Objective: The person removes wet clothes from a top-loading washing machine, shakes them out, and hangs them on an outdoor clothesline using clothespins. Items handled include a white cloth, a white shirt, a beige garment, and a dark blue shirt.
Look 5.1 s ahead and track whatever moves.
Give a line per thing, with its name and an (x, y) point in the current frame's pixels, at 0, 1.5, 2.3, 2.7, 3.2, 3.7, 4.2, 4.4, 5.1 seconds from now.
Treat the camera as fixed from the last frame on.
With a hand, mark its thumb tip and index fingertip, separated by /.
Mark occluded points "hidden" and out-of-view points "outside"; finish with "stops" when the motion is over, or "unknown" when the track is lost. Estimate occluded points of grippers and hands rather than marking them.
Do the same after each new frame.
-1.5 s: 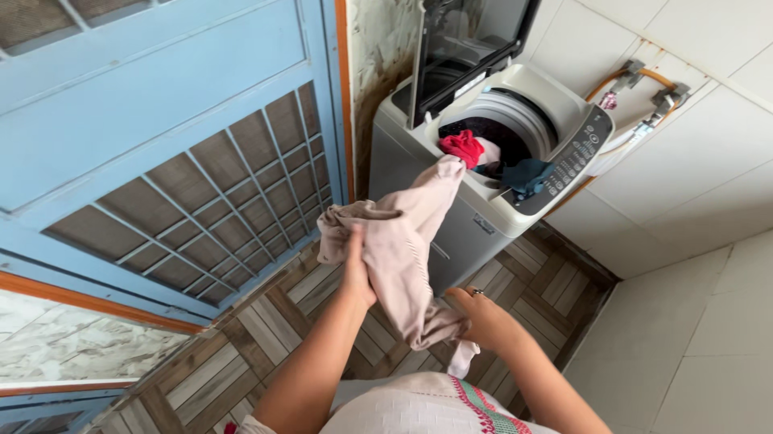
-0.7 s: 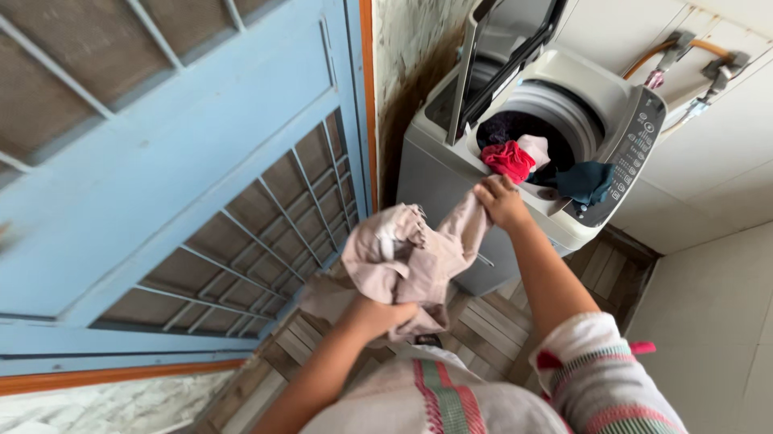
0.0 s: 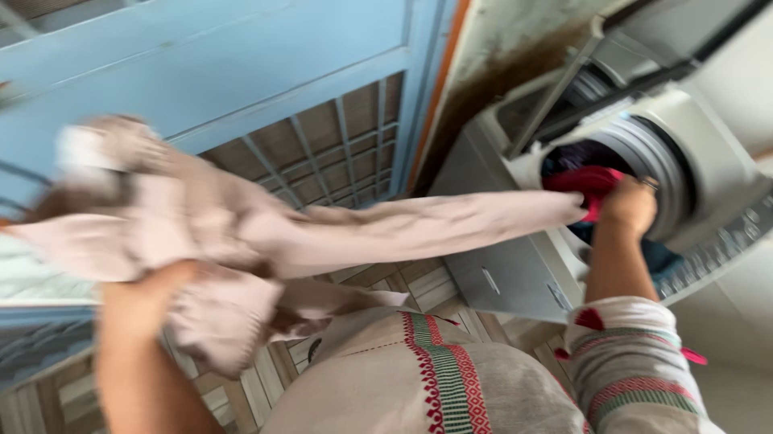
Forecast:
beige trousers: (236, 241) (304, 276) (243, 303) (230, 307) (175, 296) (198, 314) (270, 370) (314, 371) (449, 419)
red garment: (588, 186) (520, 181) stops
left hand: (175, 276)/(148, 240) (210, 276)/(216, 235) (162, 205)/(170, 193) (176, 240)/(177, 226) (173, 257)/(183, 242) (211, 246)/(211, 233) (247, 290)/(265, 257) (276, 287)/(294, 267) (408, 323)/(413, 300)
right hand: (623, 189)/(624, 188) (376, 272)/(406, 233) (322, 325)/(313, 287) (311, 315)/(306, 294) (189, 337)/(187, 284) (204, 382)/(215, 353) outside/(358, 417) outside outside

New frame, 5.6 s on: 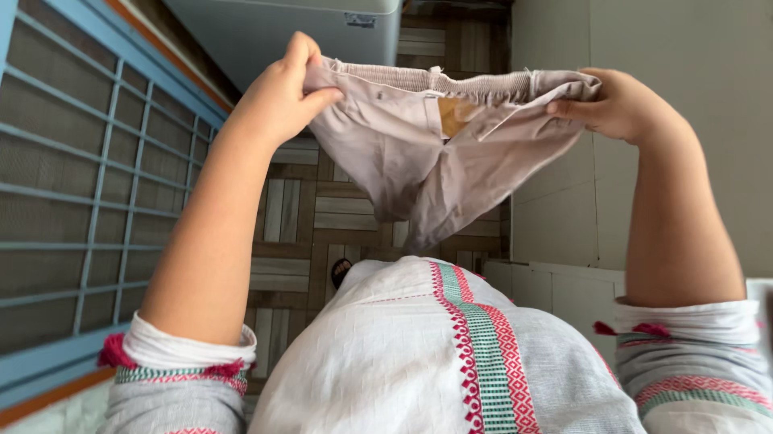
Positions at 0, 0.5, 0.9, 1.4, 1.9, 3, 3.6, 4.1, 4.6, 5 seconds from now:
beige trousers: (441, 142) (508, 74) (429, 179) (465, 158) (654, 60) outside outside outside outside outside
left hand: (341, 98)/(313, 60) (353, 60)/(334, 43) (345, 127)/(346, 113) (458, 174)/(502, 83) outside outside outside outside outside outside
right hand: (548, 113)/(559, 84) (591, 129)/(603, 130) (530, 199)/(527, 188) (469, 174)/(474, 146) (580, 185)/(623, 92) (752, 92)/(758, 74) outside outside outside outside

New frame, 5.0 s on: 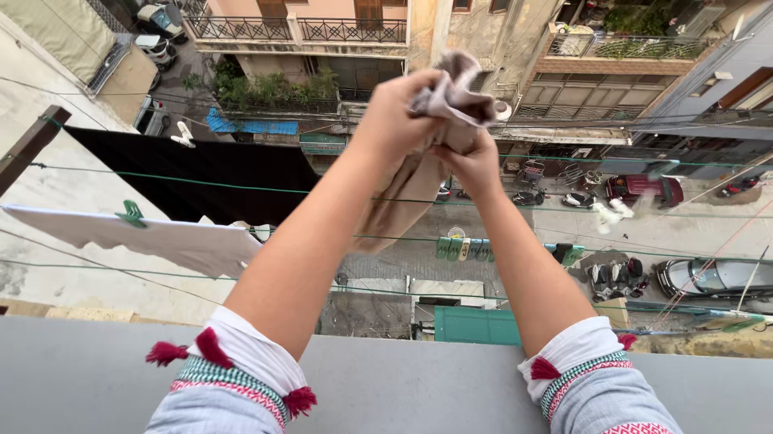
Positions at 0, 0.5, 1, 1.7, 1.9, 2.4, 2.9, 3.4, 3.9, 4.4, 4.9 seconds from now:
beige trousers: (423, 163) (433, 167) (468, 138) (444, 219) (446, 229) (444, 218) (455, 209) (455, 228) (453, 196) (456, 223) (466, 216)
left hand: (441, 115)/(442, 83) (373, 131)/(353, 71) (325, 49)/(320, 5) (380, 201)/(392, 164) (381, 203)/(386, 186) (357, 189)/(358, 182) (359, 176)/(356, 171) (368, 190)/(362, 185) (352, 167)/(354, 158) (373, 183)/(380, 169) (472, 197)/(470, 195)
right hand: (435, 151)/(449, 121) (533, 139)/(532, 128) (618, 118)/(617, 104) (457, 210)/(464, 169) (467, 216)/(465, 188) (476, 202)/(480, 198) (459, 176)/(462, 177) (468, 183)/(480, 185) (472, 158)/(493, 160) (562, 213)/(553, 190) (590, 195)/(585, 189)

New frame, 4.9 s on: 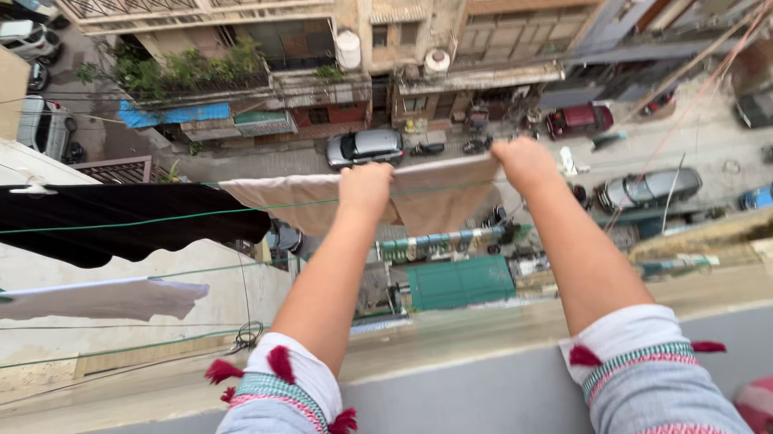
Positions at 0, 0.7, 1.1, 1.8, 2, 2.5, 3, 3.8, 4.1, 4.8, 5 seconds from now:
beige trousers: (393, 197) (370, 210) (366, 209) (358, 217) (322, 164) (322, 164) (322, 164) hidden hidden hidden hidden
pale grey clothespin: hidden (593, 197) (605, 143) (432, 172) (400, 131) hidden hidden hidden hidden hidden hidden
left hand: (388, 181)/(386, 179) (382, 218)/(372, 177) (373, 192)/(374, 181) (374, 184)/(380, 175) (342, 162)/(355, 138) (181, 411)/(188, 380) outside outside outside unknown
right hand: (503, 157)/(497, 152) (560, 185)/(570, 201) (601, 149)/(593, 133) (438, 191)/(443, 154) (440, 194)/(454, 147) (351, 222)/(340, 200) outside outside outside outside outside

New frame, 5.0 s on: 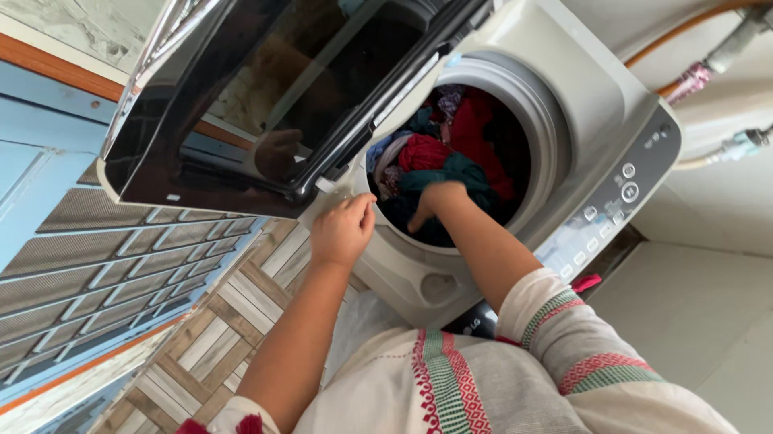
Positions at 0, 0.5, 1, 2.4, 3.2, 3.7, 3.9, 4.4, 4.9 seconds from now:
dark blue shirt: (449, 187) (441, 202) (477, 235) outside outside outside outside outside outside
left hand: (368, 202)/(372, 195) (377, 205)/(382, 197) (396, 241)/(399, 234) outside unknown
right hand: (416, 226)/(432, 209) (457, 202)/(467, 195) (521, 256)/(546, 239) outside outside outside outside outside unknown

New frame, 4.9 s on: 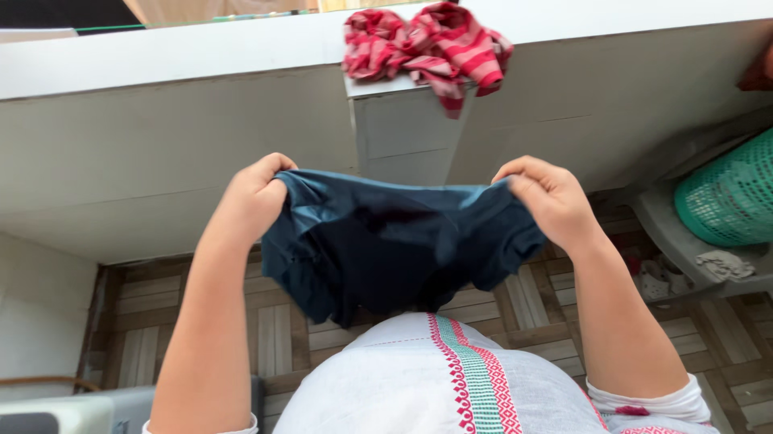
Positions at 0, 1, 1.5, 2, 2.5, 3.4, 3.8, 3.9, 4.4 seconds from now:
dark blue shirt: (393, 241) (546, 246) (507, 258) (483, 231) (467, 246) (396, 100) (307, 181) (314, 198) (355, 260)
left hand: (282, 185)/(296, 177) (468, 194)/(465, 185) (514, 191)/(504, 199) (439, 144)/(432, 150) (504, 217)/(503, 190) outside (58, 23)/(104, 21) (92, 54)/(133, 64) (266, 241)/(256, 244)
right hand: (509, 184)/(501, 181) (698, 174)/(696, 192) (524, 220)/(530, 192) (540, 229)/(549, 208) (505, 189)/(524, 193) (438, 274)/(429, 246) (451, 274)/(444, 253) (462, 270)/(455, 257) (441, 232)/(436, 230)

